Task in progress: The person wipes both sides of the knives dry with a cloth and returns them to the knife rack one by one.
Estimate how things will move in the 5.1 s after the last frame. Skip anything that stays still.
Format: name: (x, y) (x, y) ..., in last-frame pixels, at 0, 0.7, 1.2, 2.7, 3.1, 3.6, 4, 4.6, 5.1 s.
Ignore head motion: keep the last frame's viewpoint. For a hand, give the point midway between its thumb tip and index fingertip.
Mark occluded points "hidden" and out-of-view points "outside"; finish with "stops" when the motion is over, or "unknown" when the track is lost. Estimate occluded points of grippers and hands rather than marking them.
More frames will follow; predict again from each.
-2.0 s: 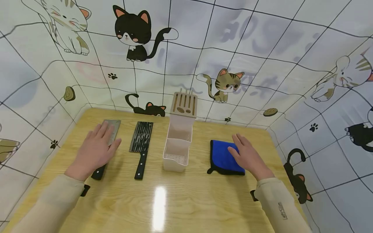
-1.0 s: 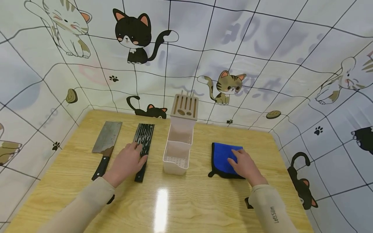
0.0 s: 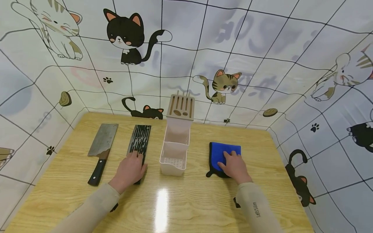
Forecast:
black striped cleaver: (139, 144) (139, 145) (138, 144) (140, 132) (143, 123) (153, 113) (160, 112) (169, 114) (170, 117)
blue cloth with black trim: (226, 160) (225, 159) (224, 160) (213, 151) (210, 140) (207, 128) (201, 124) (195, 109) (190, 105)
left hand: (145, 162) (145, 165) (142, 164) (138, 149) (139, 143) (147, 135) (151, 137) (157, 141) (160, 143)
right hand: (224, 158) (223, 159) (223, 160) (219, 148) (215, 138) (214, 125) (209, 121) (203, 104) (199, 100)

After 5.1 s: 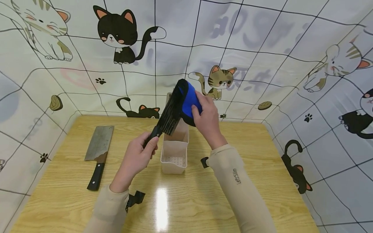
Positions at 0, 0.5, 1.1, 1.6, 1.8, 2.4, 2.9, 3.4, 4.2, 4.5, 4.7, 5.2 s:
black striped cleaver: (169, 116) (169, 116) (168, 115) (167, 108) (166, 106) (165, 105) (167, 110) (168, 111) (170, 114) (168, 112) (166, 111) (164, 105)
blue cloth with black trim: (188, 103) (186, 103) (182, 110) (175, 116) (174, 117) (175, 120) (184, 116) (191, 107) (191, 103) (187, 108) (184, 111) (178, 117)
left hand: (160, 142) (161, 143) (160, 141) (159, 137) (158, 135) (157, 135) (158, 138) (158, 140) (160, 142) (158, 140) (157, 139) (156, 137)
right hand: (196, 98) (190, 98) (181, 105) (173, 114) (171, 117) (172, 120) (181, 116) (187, 104) (187, 100) (180, 106) (176, 111) (170, 119)

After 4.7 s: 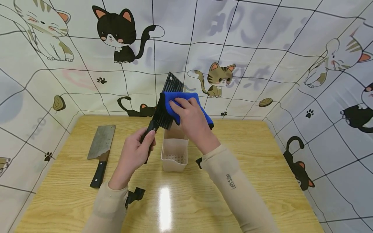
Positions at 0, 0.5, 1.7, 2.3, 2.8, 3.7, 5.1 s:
black striped cleaver: (165, 109) (163, 103) (163, 103) (162, 103) (160, 103) (164, 107) (167, 115)
blue cloth with black trim: (183, 108) (177, 115) (179, 116) (177, 116) (174, 118) (173, 118) (183, 110)
left hand: (157, 136) (155, 134) (154, 131) (152, 130) (152, 127) (156, 133) (159, 140)
right hand: (175, 108) (169, 117) (172, 115) (166, 120) (163, 126) (177, 113) (188, 100)

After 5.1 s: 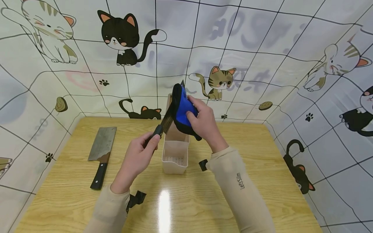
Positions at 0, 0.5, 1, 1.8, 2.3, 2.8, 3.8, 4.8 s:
black striped cleaver: (168, 116) (165, 110) (163, 112) (167, 112) (165, 112) (167, 114) (172, 119) (169, 112)
blue cloth with black trim: (184, 112) (172, 120) (179, 115) (198, 104) (198, 107) (196, 109) (198, 108) (184, 120)
right hand: (190, 103) (175, 112) (183, 106) (202, 95) (194, 106) (193, 105) (189, 105) (173, 125)

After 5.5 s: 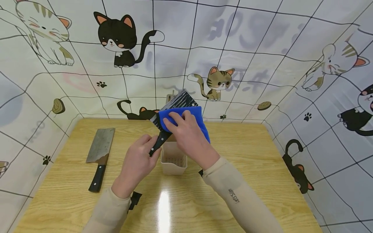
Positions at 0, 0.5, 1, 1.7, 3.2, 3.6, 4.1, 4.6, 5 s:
blue cloth with black trim: (184, 121) (181, 122) (187, 122) (199, 111) (186, 119) (180, 122) (187, 119) (196, 112) (201, 108)
right hand: (170, 124) (166, 126) (174, 125) (191, 109) (175, 120) (167, 125) (176, 120) (187, 110) (194, 106)

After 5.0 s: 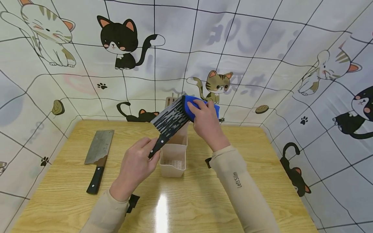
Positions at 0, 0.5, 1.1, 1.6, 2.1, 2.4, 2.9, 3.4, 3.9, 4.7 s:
black striped cleaver: (170, 121) (169, 120) (167, 116) (168, 116) (166, 112) (165, 111) (164, 108) (163, 108) (165, 111) (167, 116)
blue cloth with black trim: (200, 110) (198, 111) (189, 116) (184, 121) (180, 124) (178, 128) (176, 132) (177, 130) (184, 121) (198, 109)
left hand: (161, 145) (160, 144) (161, 141) (162, 140) (159, 140) (158, 138) (158, 137) (157, 137) (160, 140) (161, 143)
right hand: (194, 108) (192, 110) (181, 118) (175, 123) (172, 126) (169, 130) (165, 136) (167, 132) (175, 124) (191, 110)

